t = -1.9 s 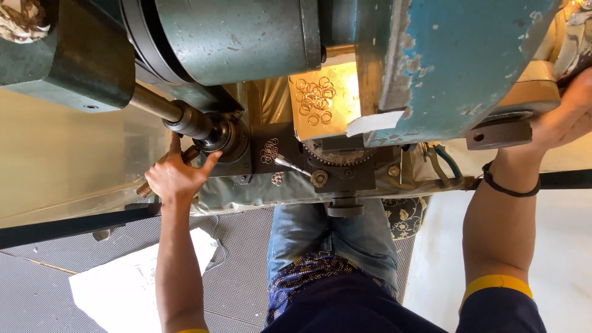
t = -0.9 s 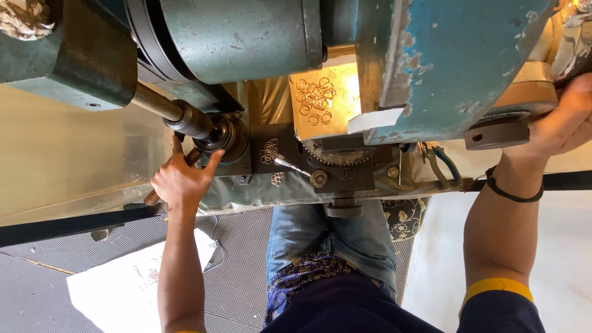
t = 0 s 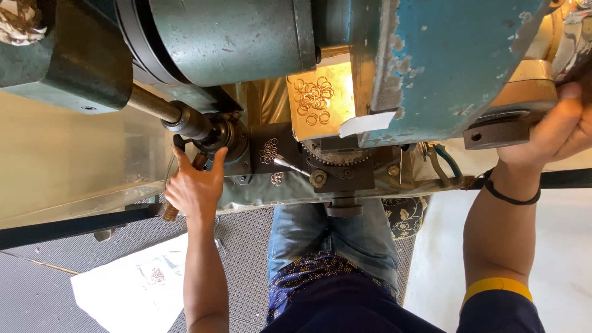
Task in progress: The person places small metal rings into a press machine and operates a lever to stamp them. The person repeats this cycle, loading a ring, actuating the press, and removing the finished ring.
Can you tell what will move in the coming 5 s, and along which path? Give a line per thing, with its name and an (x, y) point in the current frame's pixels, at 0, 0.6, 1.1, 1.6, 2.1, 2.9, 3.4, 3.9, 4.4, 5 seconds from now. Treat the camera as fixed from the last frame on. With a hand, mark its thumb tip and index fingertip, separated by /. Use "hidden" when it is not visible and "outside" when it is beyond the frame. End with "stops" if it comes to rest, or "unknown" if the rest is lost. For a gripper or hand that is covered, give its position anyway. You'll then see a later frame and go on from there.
knurled metal lever handle: (186, 187) (194, 189) (182, 147) (170, 154) stops
knurled machine handwheel: (576, 54) (578, 51) (586, 44) (569, 53) (566, 54) (572, 55) (555, 60) (547, 61) (543, 62) (549, 61)
left hand: (223, 149)/(172, 148) (225, 147)/(173, 153) (200, 151)/(181, 117) unknown
right hand: (573, 95)/(578, 72) (575, 81)/outside outside/(570, 27) outside/(541, 31) (576, 86)/(574, 30) (586, 93)/(555, 23) (571, 84)/(546, 35) (562, 87)/(542, 49) (558, 89)/(546, 52) (563, 86)/(549, 45)

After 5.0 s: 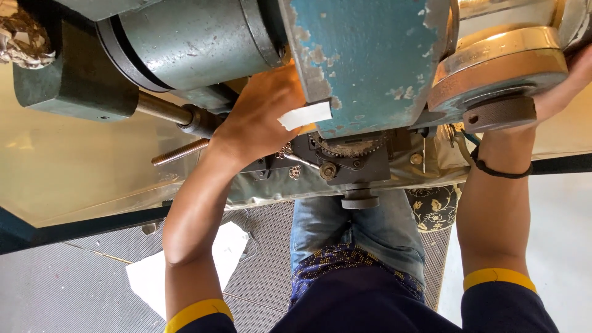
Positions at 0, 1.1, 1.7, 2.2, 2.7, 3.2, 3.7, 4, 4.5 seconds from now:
left hand: (318, 119)/(293, 116) (314, 114)/(333, 100) (319, 108)/(315, 119) (323, 114)/(323, 106) (322, 105)/(323, 86) (319, 111)/(330, 84) (320, 79)/(309, 90) (338, 83)/(307, 92) (320, 61)/(289, 17)
right hand: outside/(576, 4) outside outside outside outside outside/(578, 33) outside outside (577, 25)/outside

